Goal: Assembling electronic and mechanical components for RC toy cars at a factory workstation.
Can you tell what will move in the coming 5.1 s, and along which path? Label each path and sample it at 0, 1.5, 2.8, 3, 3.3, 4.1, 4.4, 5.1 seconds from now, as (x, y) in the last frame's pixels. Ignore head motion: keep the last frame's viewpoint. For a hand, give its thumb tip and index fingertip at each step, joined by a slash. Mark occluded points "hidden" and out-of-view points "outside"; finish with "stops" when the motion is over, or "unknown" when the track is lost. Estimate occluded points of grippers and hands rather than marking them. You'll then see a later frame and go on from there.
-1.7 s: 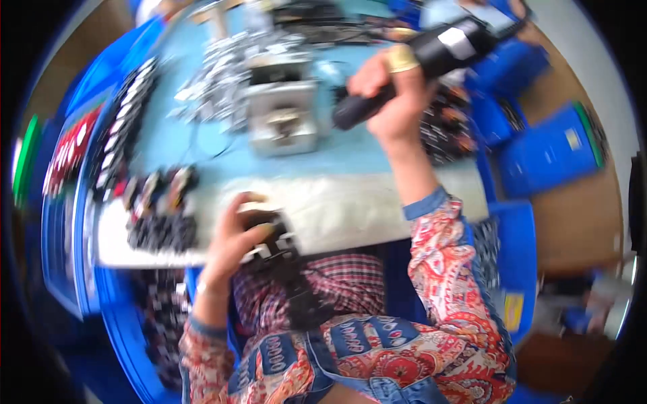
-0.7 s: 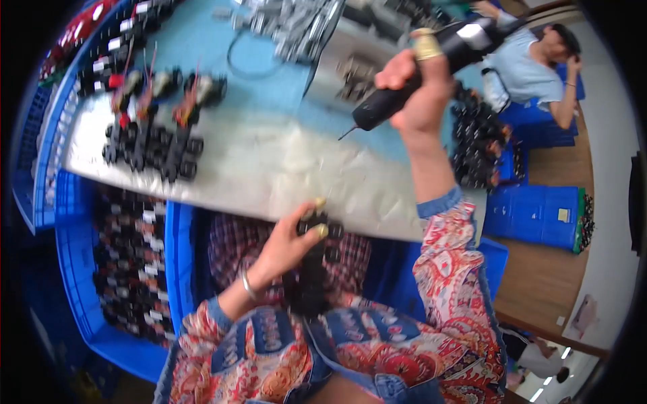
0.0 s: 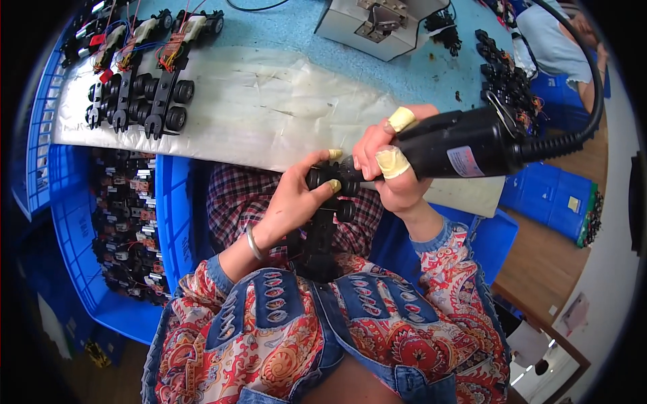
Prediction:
black electric screwdriver: (445, 146) outside (424, 137) (453, 128) (540, 205) (490, 214) (506, 221) outside
black toy truck chassis: (326, 217) (325, 217) (324, 219) (316, 217) (255, 92) hidden hidden (240, 68)
black toy truck chassis: hidden hidden hidden hidden hidden (509, 146) (544, 172) (328, 215)
left hand: (336, 186)/(339, 156) (335, 191)/(340, 157) (339, 186)/(335, 154) (331, 187)/(330, 153) (231, 127)/(236, 101) (490, 133)/(499, 143) (521, 166)/(537, 171) (331, 173)/(336, 137)
right hand: (377, 149)/(394, 120) outside (332, 149)/(362, 115) (393, 140)/(393, 98) (568, 209)/(568, 185) (473, 225)/(486, 205) (485, 231)/(502, 209) outside

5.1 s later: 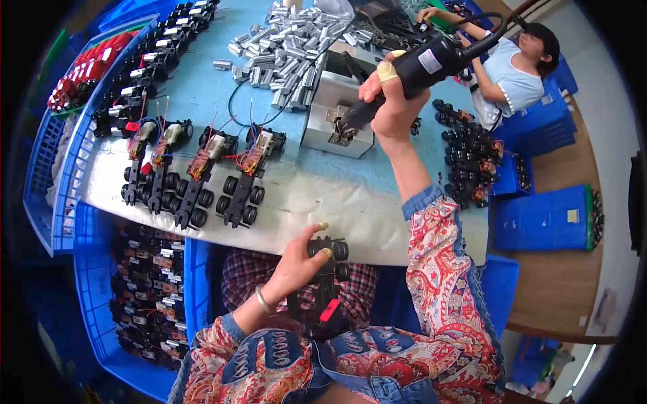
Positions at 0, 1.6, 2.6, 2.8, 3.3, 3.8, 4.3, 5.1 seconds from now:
black electric screwdriver: (412, 75) (320, 189) (465, 118) (418, 66) (390, 97) (381, 188) (378, 190) (322, 233)
black toy truck chassis: (326, 288) (292, 298) (325, 297) (327, 293) (330, 294) (330, 297) (331, 298) (320, 316)
left hand: (324, 254)/(326, 227) (297, 255)/(296, 240) (322, 259)/(307, 223) (328, 264)/(316, 224) (329, 260)/(316, 223) (333, 262)/(318, 224) (333, 263)/(318, 227) (316, 266)/(315, 241)
right hand: (383, 67)/(386, 57) (317, 228)/(324, 202) (441, 101)/(444, 89) (384, 56)/(391, 49) (372, 80)/(372, 74) (343, 205)/(346, 178) (341, 206)/(343, 182) (301, 250)/(308, 216)

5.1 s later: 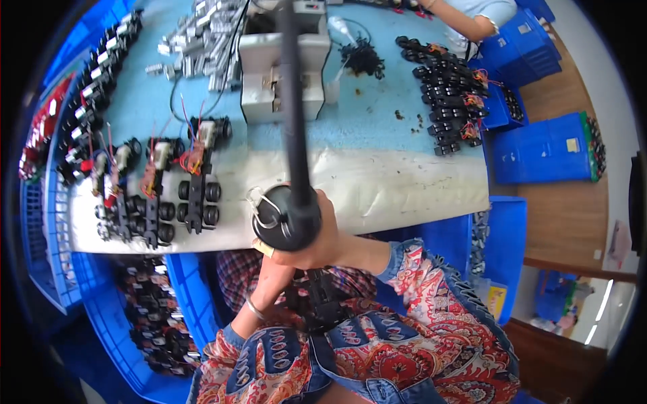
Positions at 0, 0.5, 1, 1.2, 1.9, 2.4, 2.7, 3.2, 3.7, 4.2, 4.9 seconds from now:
black electric screwdriver: (287, 217) (518, 232) (498, 228) (511, 232) (344, 6) (323, 32) (347, 160) (356, 178) (369, 95) (339, 4) (333, 153)
black toy truck chassis: (318, 298) (354, 170) (369, 175) stops
black toy truck chassis: hidden (486, 149) (480, 140) (501, 170) (297, 275) (308, 277) (313, 281) (316, 274) (318, 274) (317, 271) (322, 276)
left hand: (303, 247)/(296, 220) (369, 220)/(393, 204) (430, 144)/(446, 144) (461, 171)/(477, 170) (289, 228)/(281, 202) (312, 243)/(300, 208) (316, 245)/(307, 213) (318, 241)/(313, 215) (315, 245)/(308, 220) (317, 241)/(311, 212) (316, 242)/(299, 205)
right hand: (269, 241)/(267, 203) (519, 231)/(513, 213) (493, 230)/(489, 212) (504, 235)/(503, 215) (316, 4)/outside (293, 27)/(294, 20) (319, 169)/(314, 137) (310, 200)/(320, 175) (332, 106)/(333, 79) (307, 8)/outside (293, 179)/(292, 150)

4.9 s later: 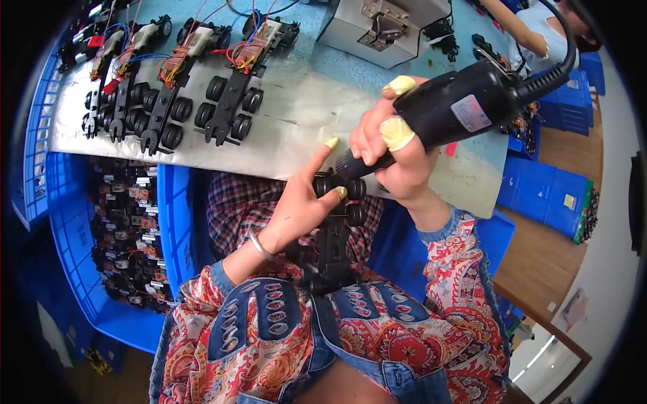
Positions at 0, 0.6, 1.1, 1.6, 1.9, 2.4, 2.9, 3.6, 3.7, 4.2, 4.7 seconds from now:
black electric screwdriver: (445, 113) (419, 127) (563, 220) (529, 225) (532, 220) (527, 216) (572, 238) outside outside outside outside
black toy truck chassis: (335, 232) (330, 240) (348, 133) (396, 134) (411, 139) stops
black toy truck chassis: hidden hidden hidden (496, 113) (496, 113) (499, 118) (519, 227) (313, 210) (309, 200) (317, 225) (319, 229)
left hand: (339, 192)/(330, 146) (335, 192)/(326, 148) (359, 164)/(378, 128) (382, 212)/(407, 185) (496, 100)/(506, 109) (489, 104)/(496, 112) (513, 259)/(546, 257) (323, 180)/(334, 147) (315, 157)/(315, 119) (327, 193)/(328, 152) (332, 198)/(333, 160)
right hand: (390, 119)/(389, 86) (341, 155)/(364, 117) (586, 231)/(589, 211) (530, 224)/(527, 208) (529, 220)/(526, 202) (525, 215)/(523, 201) (571, 242)/(576, 216) outside outside outside outside

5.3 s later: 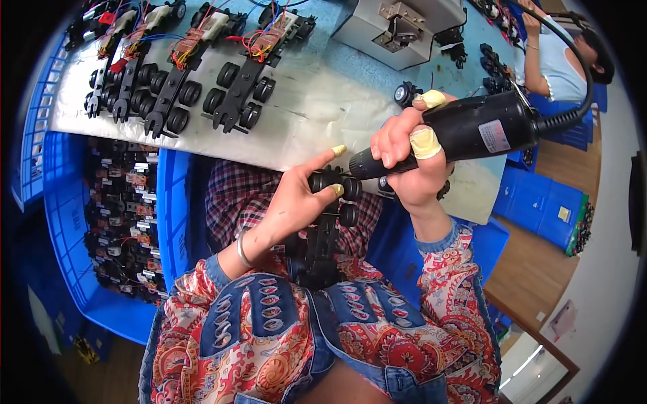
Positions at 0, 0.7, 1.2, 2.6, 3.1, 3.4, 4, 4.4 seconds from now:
black electric screwdriver: (455, 131) (450, 160) (513, 4) (484, 63) (504, 5) (488, 15) (433, 125) (412, 186)
left hand: (338, 191)/(340, 154) (340, 188)/(342, 154) (335, 196)/(340, 161) (336, 187)/(326, 138) (337, 190)/(326, 140) (334, 181)/(321, 129) (335, 184)/(322, 132) (332, 188)/(323, 139)
right hand: (420, 127)/(417, 95) (384, 149)/(401, 126) outside (489, 44)/(464, 23) outside outside (359, 140)/(376, 105) (332, 177)/(360, 150)

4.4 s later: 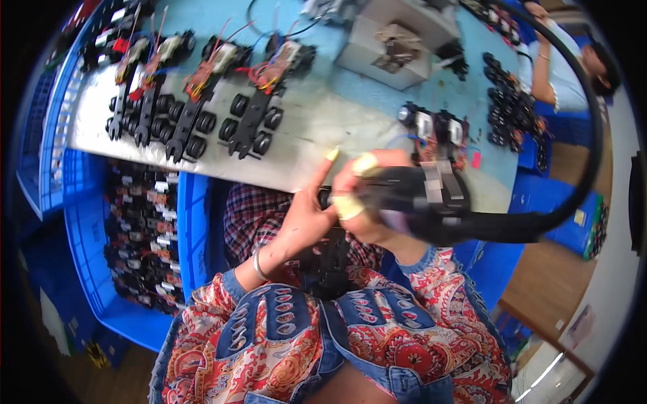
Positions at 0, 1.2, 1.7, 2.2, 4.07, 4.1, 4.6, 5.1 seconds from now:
black electric screwdriver: (409, 202) (526, 244) (518, 240) (568, 254) (475, 7) (475, 7) (482, 3) (468, 107)
black toy truck chassis: (332, 252) (423, 169) stops
black toy truck chassis: hidden (557, 136) (543, 129) (595, 284) (333, 224) (334, 224) (341, 246) (342, 247)
left hand: (344, 206)/(335, 161) (516, 119)/(530, 124) (516, 104)/(524, 115) (523, 223)/(576, 205) (340, 180)/(342, 150) (340, 181)/(342, 150) (346, 203)/(345, 161) (351, 206)/(347, 167)
right hand: (338, 197)/(361, 172) (525, 240)/(528, 228) (518, 234)/(519, 225) (574, 256)/(581, 237) outside outside outside (469, 79)/(449, 66)

